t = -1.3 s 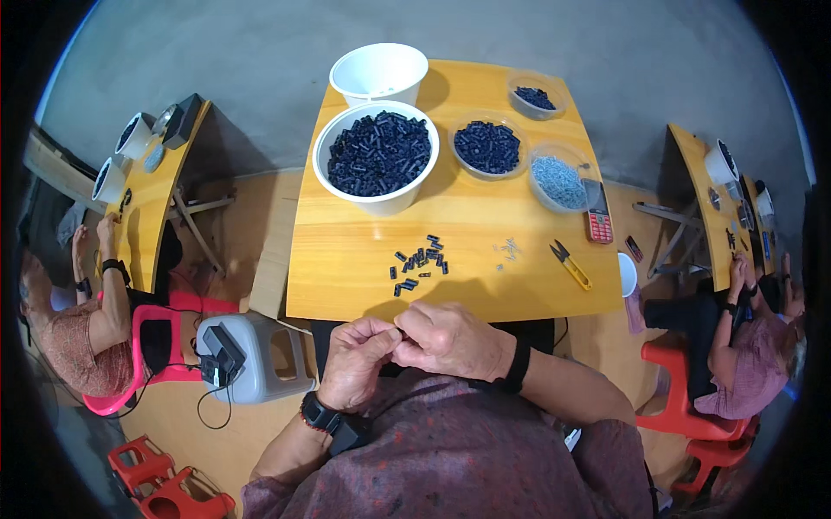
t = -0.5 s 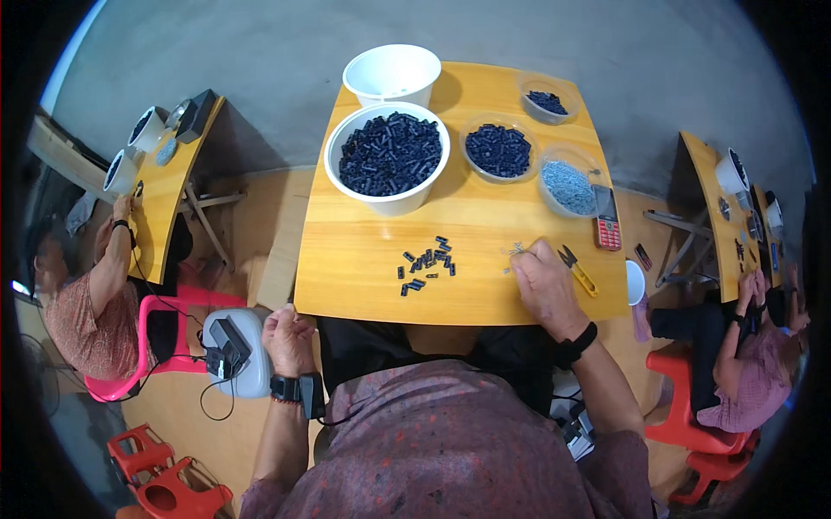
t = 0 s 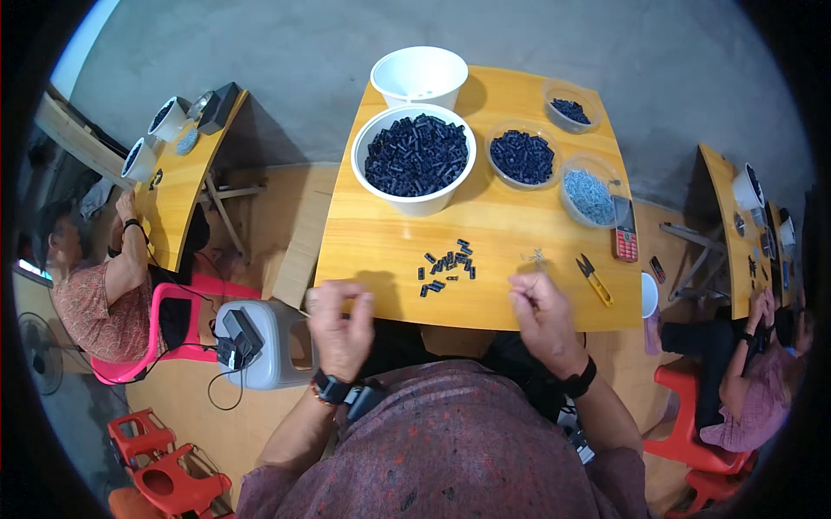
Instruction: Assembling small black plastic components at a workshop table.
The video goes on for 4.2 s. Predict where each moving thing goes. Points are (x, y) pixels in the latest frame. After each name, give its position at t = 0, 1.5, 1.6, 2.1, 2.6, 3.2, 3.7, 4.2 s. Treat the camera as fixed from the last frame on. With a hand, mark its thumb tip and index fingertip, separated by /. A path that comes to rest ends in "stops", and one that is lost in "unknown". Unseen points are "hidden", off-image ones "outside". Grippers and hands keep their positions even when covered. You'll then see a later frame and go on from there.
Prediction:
small black plastic component assembly: hidden (418, 308) (419, 308) (429, 314) (429, 317) (433, 322) (428, 316) (423, 317)
left hand: (361, 297)/(352, 293) (401, 301)/(404, 302) (402, 302)/(405, 303) (419, 317)/(417, 314) (426, 324)/(414, 322) (433, 331)/(422, 330) (425, 319)/(420, 313) (426, 324)/(421, 319)
right hand: (518, 295)/(516, 289) (436, 311)/(431, 305) (434, 312)/(429, 306) (441, 309)/(437, 304) (444, 313)/(441, 309) (445, 318)/(440, 314) (440, 317)/(439, 313) (442, 322)/(438, 323)

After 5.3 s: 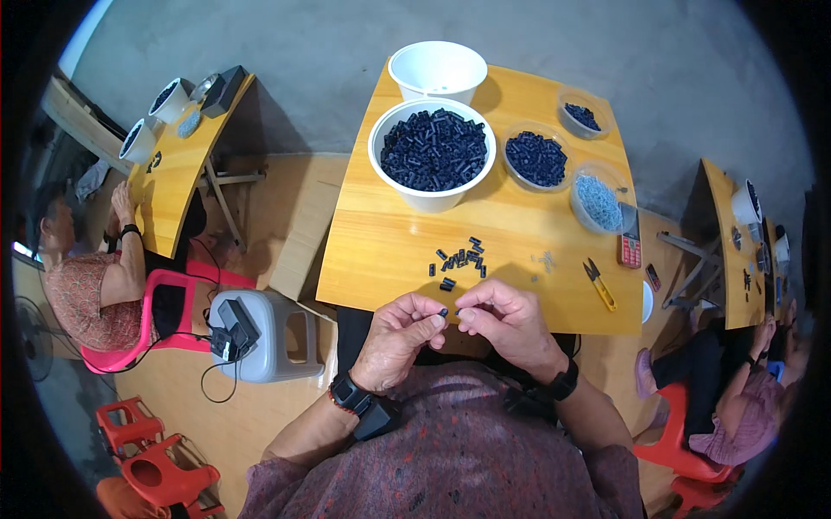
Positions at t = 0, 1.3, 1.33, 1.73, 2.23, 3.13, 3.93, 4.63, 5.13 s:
small black plastic component assembly: (443, 313) (445, 319) (445, 319) (440, 320) (441, 319) (445, 317) (440, 314) (447, 311) (389, 305)
left hand: (437, 317)/(439, 312) (442, 325)/(441, 320) (441, 325)/(440, 320) (438, 326)/(437, 321) (440, 324)/(437, 320) (440, 319)/(441, 315) (435, 319)/(433, 313) (437, 315)/(444, 309) (432, 333)/(437, 332)
right hand: (465, 313)/(462, 305) (455, 312)/(450, 308) (455, 313)/(449, 308) (449, 315)/(442, 310) (449, 313)/(443, 306) (454, 319)/(444, 308) (454, 310)/(450, 303) (451, 328)/(448, 302) (435, 348)/(441, 332)

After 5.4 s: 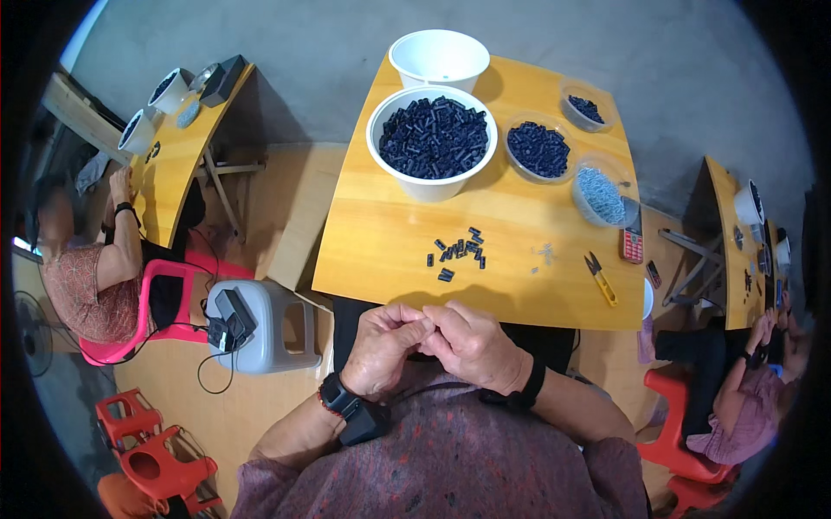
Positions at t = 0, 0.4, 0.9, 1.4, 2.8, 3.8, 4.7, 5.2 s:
small black plastic component assembly: (357, 293) (317, 287) (338, 289) hidden (439, 310) stops
left hand: (425, 321)/(430, 323) (319, 293)/(317, 291) (333, 297)/(335, 293) (300, 287)/(293, 281) (438, 313)/(442, 308) stops
right hand: (429, 338)/(431, 319) (453, 289)/(451, 284) (453, 286)/(456, 285) (470, 281)/(474, 278) (553, 275)/(554, 274) (555, 271)/(556, 271) (462, 301)/(458, 294) (453, 303)/(450, 299)

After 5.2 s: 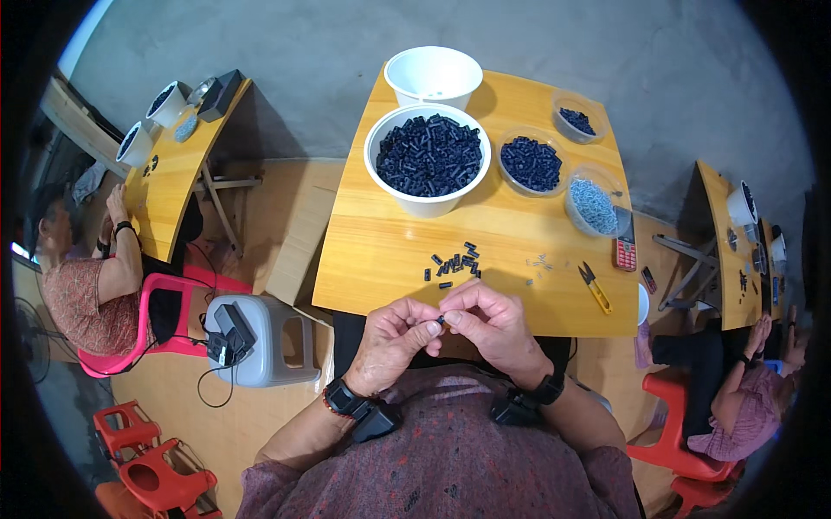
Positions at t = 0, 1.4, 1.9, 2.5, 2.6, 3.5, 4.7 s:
small black plastic component assembly: (439, 320) (439, 326) (396, 289) (402, 289) (402, 291) (440, 315) (442, 320)
small black plastic link: hidden hidden hidden (467, 262) (480, 259) (447, 309) hidden
left hand: (436, 324)/(436, 320) (436, 325)/(439, 326) (396, 293)/(396, 292) (400, 293)/(401, 294) (402, 293)/(404, 294) (436, 316)/(441, 315) (435, 319)/(441, 321)
right hand: (451, 315)/(448, 311) (451, 330)/(449, 324) (456, 275)/(446, 272) (471, 265)/(469, 262) (483, 265)/(479, 259) (457, 305)/(451, 298) (450, 318)/(445, 310)

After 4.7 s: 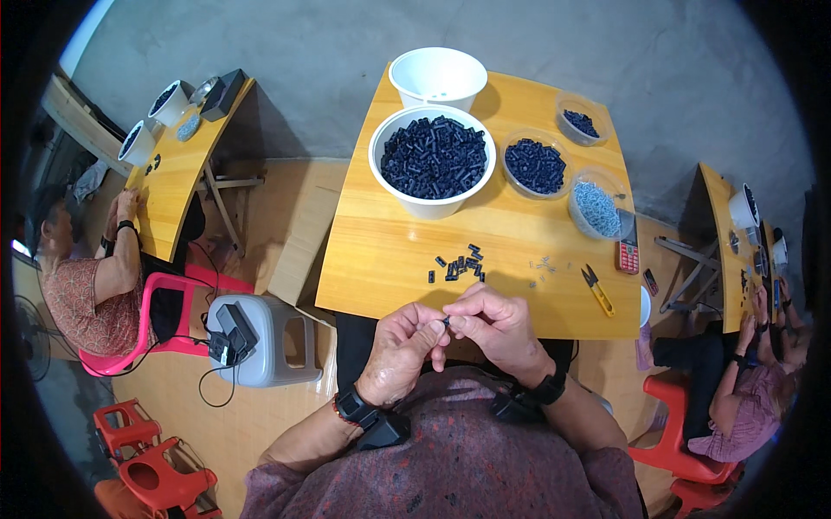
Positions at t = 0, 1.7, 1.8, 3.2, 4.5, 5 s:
left hand: (439, 321)/(444, 323) (363, 300)/(367, 304) (341, 294)/(344, 299) (455, 318)/(452, 313) (447, 322)/(449, 319) (447, 323)/(447, 324)
right hand: (454, 320)/(449, 312) (466, 321)/(466, 304) (480, 316)/(480, 301) (474, 327)/(468, 327) (463, 313)/(460, 312) (462, 317)/(458, 316)

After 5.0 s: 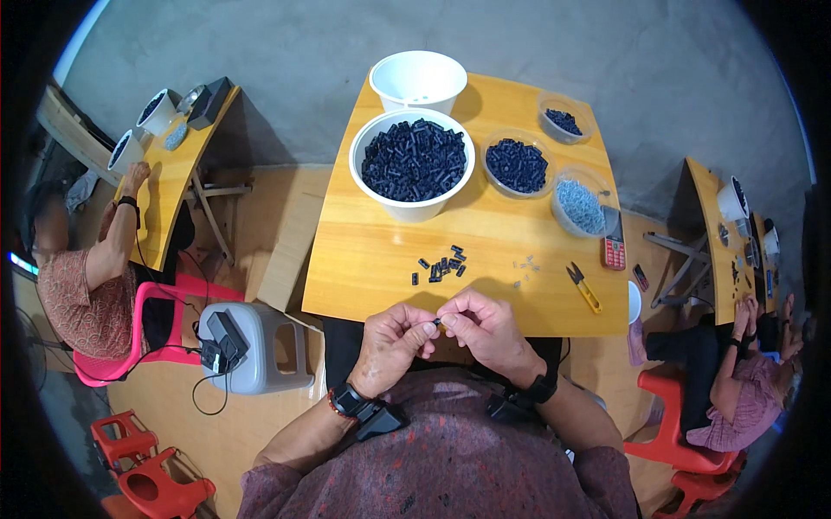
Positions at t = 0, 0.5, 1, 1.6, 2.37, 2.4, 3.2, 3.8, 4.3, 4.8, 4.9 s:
small black plastic component assembly: (436, 322) (439, 320) (436, 318) (434, 322) (411, 302) (412, 302) (411, 301) (421, 313) (423, 315) stops
small black plastic link: hidden hidden hidden hidden hidden hidden (461, 271) (429, 306) stops
left hand: (432, 325)/(432, 325) (434, 321)/(434, 323) (433, 319)/(434, 322) (429, 320)/(431, 324) (405, 301)/(408, 300) (405, 301)/(409, 300) (403, 301)/(409, 298) (414, 312)/(419, 312) stops
right hand: (446, 318)/(443, 317) (448, 314)/(447, 315) (448, 313)/(449, 314) (442, 322)/(442, 322) (458, 282)/(455, 280) (459, 283)/(457, 281) (464, 295)/(462, 290) (440, 307)/(434, 302) (438, 310)/(432, 304) stops

